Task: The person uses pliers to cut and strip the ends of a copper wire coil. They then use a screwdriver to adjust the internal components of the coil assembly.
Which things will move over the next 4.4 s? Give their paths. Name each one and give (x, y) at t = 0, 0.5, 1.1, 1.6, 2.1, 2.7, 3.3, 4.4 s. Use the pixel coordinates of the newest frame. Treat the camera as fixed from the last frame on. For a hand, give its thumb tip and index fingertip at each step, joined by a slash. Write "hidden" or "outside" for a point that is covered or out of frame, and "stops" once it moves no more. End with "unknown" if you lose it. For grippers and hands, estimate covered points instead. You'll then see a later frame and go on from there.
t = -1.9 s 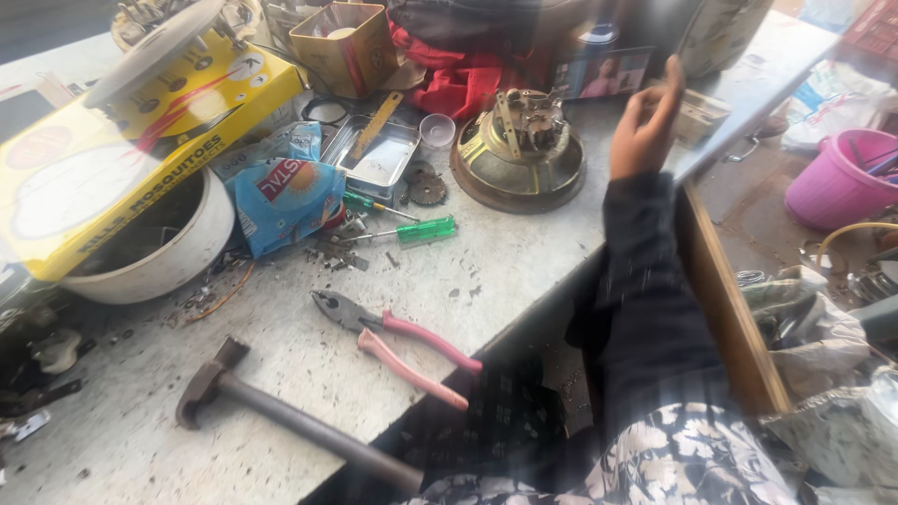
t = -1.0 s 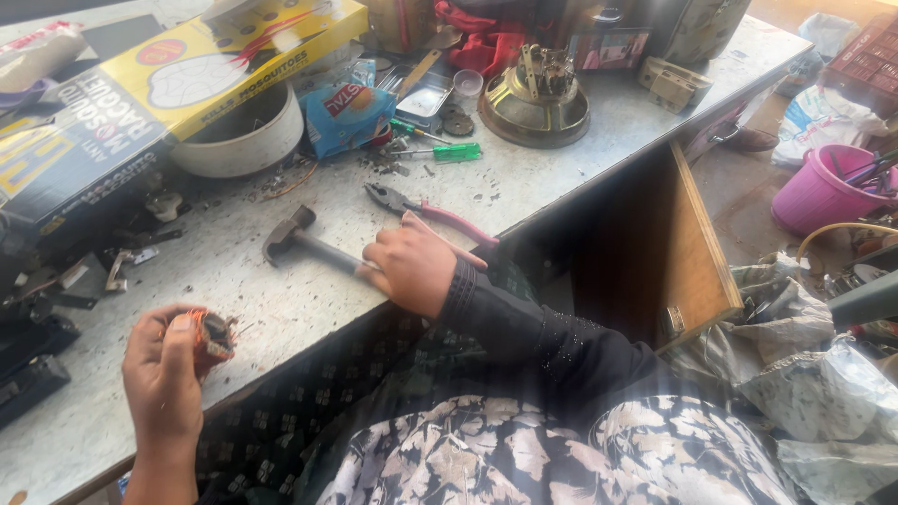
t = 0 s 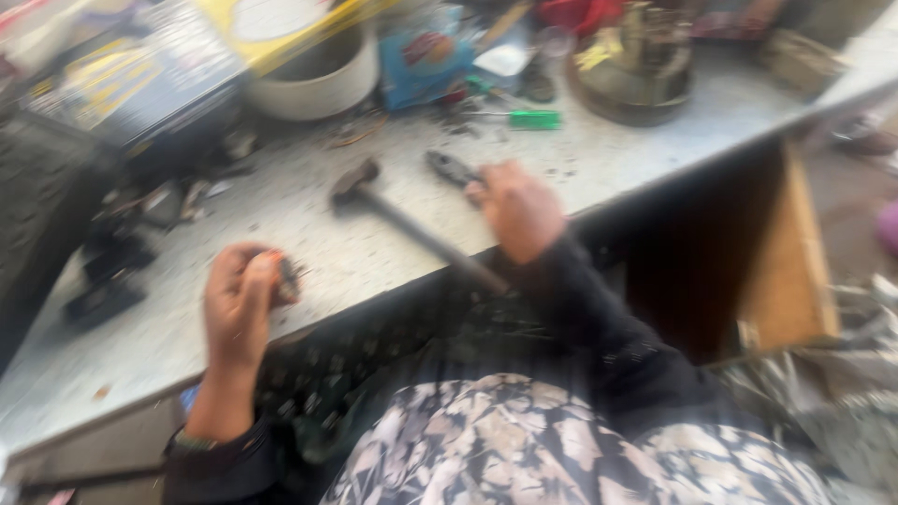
pink-handled pliers: (480, 184) (486, 187) (517, 190) (451, 287) (469, 261) (540, 205) (452, 260) (416, 336)
copper wire coil: (281, 278) (285, 276) (276, 267) (253, 279) (252, 283) (248, 283) (350, 328) (342, 274)
claw hammer: (414, 231) (414, 231) (414, 231) (414, 231) (418, 216) (498, 168) (491, 175) (491, 175)
left hand: (263, 260)/(275, 255) (271, 258)/(283, 256) (254, 251)/(272, 244) (223, 257)/(238, 253) (219, 261)/(238, 256) (217, 260)/(233, 257) (324, 303)/(347, 285) (313, 268)/(331, 242)
right hand: (472, 189)/(484, 183) (476, 193)/(508, 188) (529, 209)/(522, 208) (475, 289)/(484, 279) (505, 262)/(492, 239) (553, 214)/(565, 202) (473, 277)/(463, 274) (440, 338)/(422, 327)

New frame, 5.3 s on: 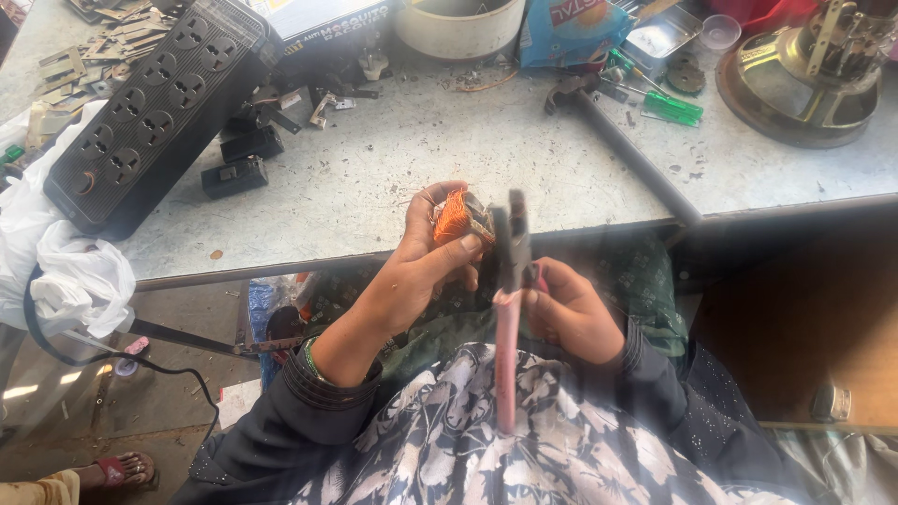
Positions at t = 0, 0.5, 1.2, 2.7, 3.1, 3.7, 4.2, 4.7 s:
pink-handled pliers: (515, 285) (500, 302) (478, 300) (493, 288) (497, 296) (502, 292) (516, 293) (493, 292)
copper wire coil: (462, 224) (455, 232) (429, 253) (443, 250) (452, 258) (444, 285) (471, 288) (453, 267)
left hand: (468, 238)/(460, 187) (459, 258)/(467, 199) (446, 284)/(431, 216) (459, 265)/(442, 236) (474, 281)/(452, 236) (493, 297)/(475, 246) (514, 296)/(496, 248) (485, 293)/(484, 226)
right hand: (528, 297)/(514, 283) (511, 343)/(504, 282) (481, 386)/(495, 276) (488, 352)/(479, 307) (471, 357)/(490, 272) (501, 307)/(494, 254) (501, 298)/(505, 279) (477, 328)/(472, 321)

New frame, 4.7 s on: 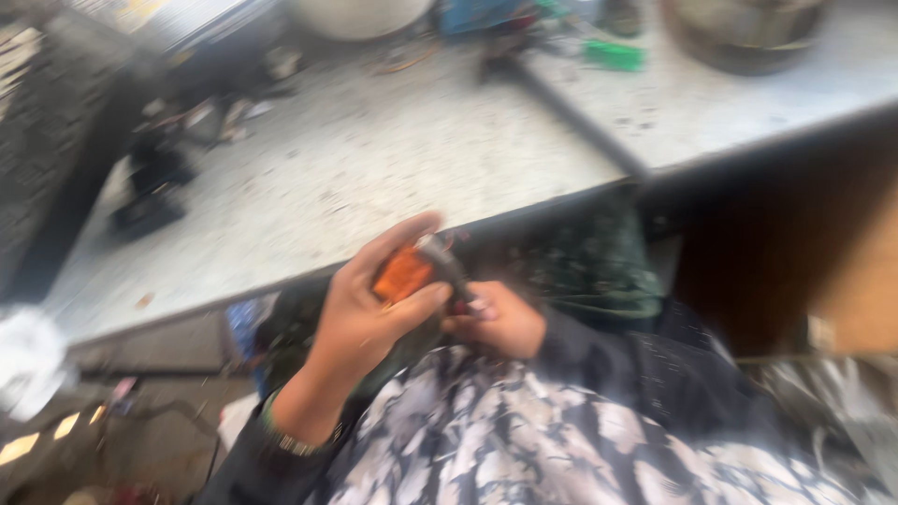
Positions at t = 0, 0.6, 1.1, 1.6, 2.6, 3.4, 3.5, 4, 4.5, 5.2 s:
pink-handled pliers: (460, 288) (457, 291) (426, 300) (435, 306) (433, 305) (458, 297) (457, 297) (449, 295) (444, 279) (444, 308)
copper wire coil: (406, 274) (397, 264) (362, 266) (368, 272) (358, 256) (375, 246) (377, 247) (383, 257) (377, 261) (373, 304)
left hand: (442, 297)/(433, 225) (425, 291)/(421, 217) (393, 278)/(362, 209) (392, 283)/(375, 244) (342, 243)/(357, 223) (387, 260)/(377, 218) (388, 261)/(378, 219) (400, 282)/(386, 229) (404, 277)/(373, 232) (399, 345)/(405, 275)
right hand: (449, 327)/(443, 320) (450, 345)/(443, 332) (457, 317)/(414, 295) (448, 330)/(428, 304) (451, 328)/(433, 300) (464, 319)/(453, 285) (462, 319)/(453, 283) (459, 321)/(450, 271) (444, 320)/(444, 257) (451, 316)/(443, 261)

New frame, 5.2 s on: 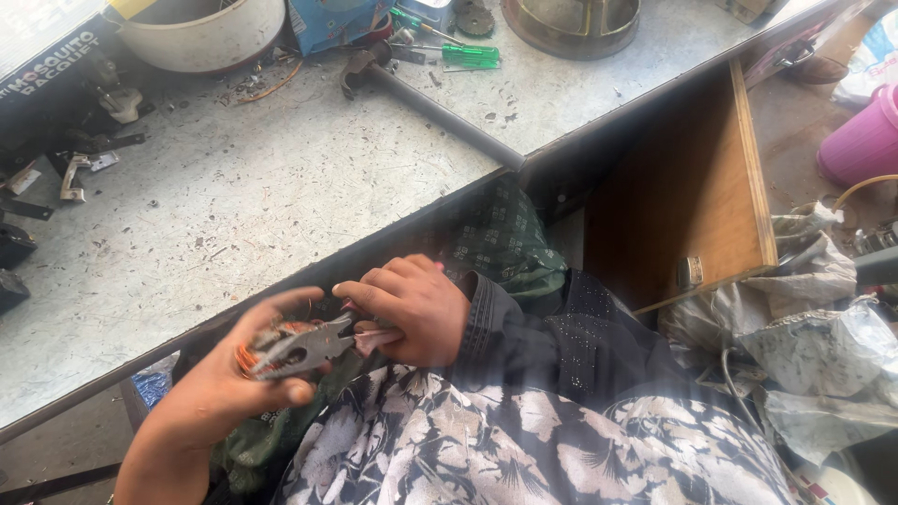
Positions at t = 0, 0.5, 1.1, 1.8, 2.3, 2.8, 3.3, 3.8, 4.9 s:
pink-handled pliers: (351, 334) (359, 328) (357, 312) (396, 279) (406, 267) (379, 238) (383, 219) (387, 227) (386, 179)
copper wire coil: (276, 348) (287, 345) (296, 327) (290, 306) (314, 294) (305, 247) (316, 188) (324, 155) (153, 95)
left hand: (309, 384)/(311, 309) (336, 366)/(325, 332) (333, 322)/(310, 291) (328, 364)/(332, 239) (359, 337)/(362, 280) (337, 254)/(311, 214) (324, 187)/(296, 158) (321, 151)/(312, 124) (198, 72)/(156, 63)
right hand: (362, 340)/(338, 287) (376, 319)/(348, 274) (374, 316)/(372, 294) (407, 277)/(391, 257) (409, 252)/(399, 238) (384, 252)/(395, 247) (372, 265)/(384, 243) (376, 249)/(381, 260) (388, 199)/(362, 220)

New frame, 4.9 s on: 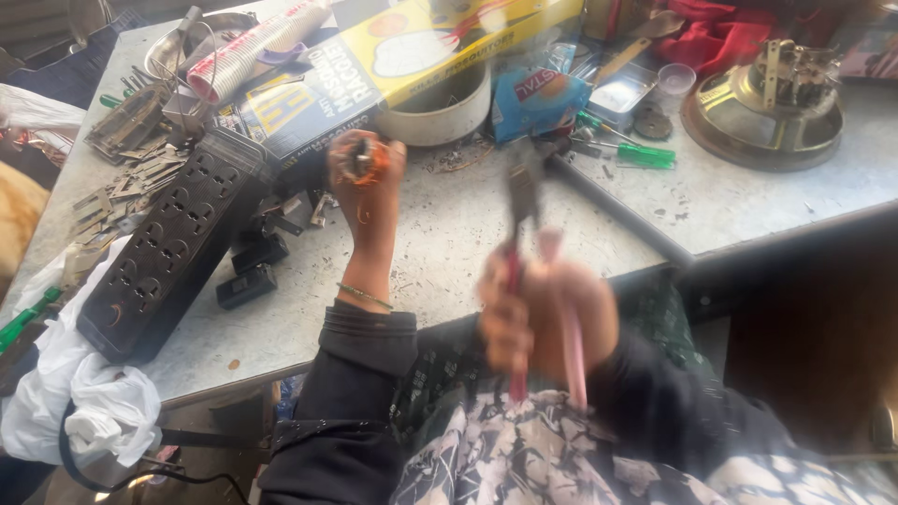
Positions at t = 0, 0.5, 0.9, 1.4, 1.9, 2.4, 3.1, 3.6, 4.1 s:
pink-handled pliers: (530, 252) (552, 201) (525, 198) stops
copper wire coil: (361, 159) (412, 191) (420, 201) (453, 220) (445, 215) (449, 217) (430, 214) stops
green screwdriver with yellow collar: (602, 128) (602, 128) (602, 128) (602, 128) (602, 128) (602, 128) (602, 128) (626, 96) (608, 267)
left hand: (395, 144)/(369, 136) (448, 209)/(435, 175) (452, 213)/(434, 184) (463, 234)/(465, 201) (462, 236)/(460, 200) (469, 234)/(464, 199) (468, 233)/(445, 200) (466, 232)/(445, 198) (461, 229)/(443, 201)
right hand: (537, 276)/(509, 289) (546, 223)/(564, 177) (520, 205)/(535, 169) (472, 240)/(466, 217) (455, 248)/(441, 221) (484, 252)/(452, 239) (650, 128)/(638, 125) (658, 93)/(662, 88) (642, 237)/(629, 242)

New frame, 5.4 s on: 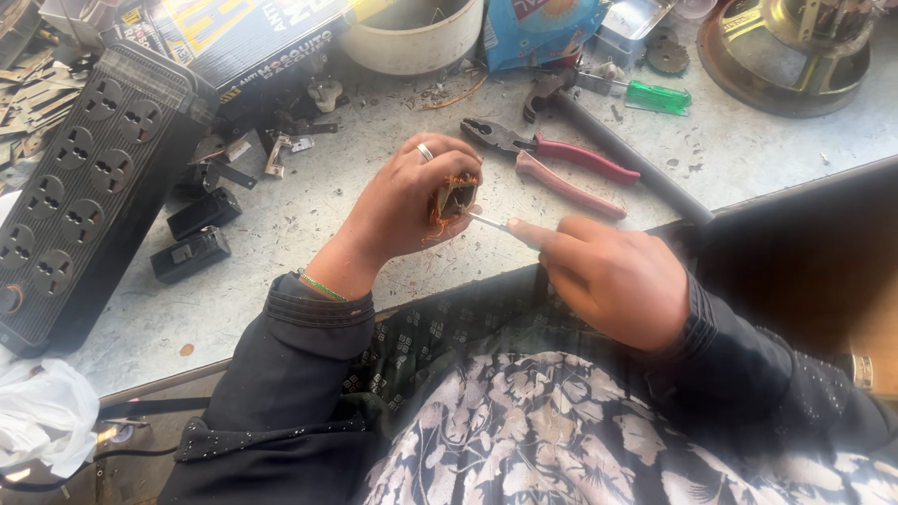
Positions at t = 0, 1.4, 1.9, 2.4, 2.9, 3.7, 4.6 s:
copper wire coil: (453, 201) (409, 143) (424, 160) (458, 171) (448, 168) (447, 169) (432, 159)
green screwdriver with yellow collar: (522, 234) (543, 211) (643, 97) (639, 113) stops
left hand: (474, 213)/(474, 178) (447, 145)/(415, 118) (461, 158)/(441, 133) (481, 206)/(458, 128) (477, 196)/(466, 128) (472, 208)/(461, 128) (473, 186)/(455, 125)
right hand: (554, 269)/(514, 221) (562, 230)/(534, 186) (643, 119)/(644, 92) (461, 248)/(492, 129) (530, 217)/(534, 149) (538, 162)/(535, 123) (484, 245)/(452, 237)

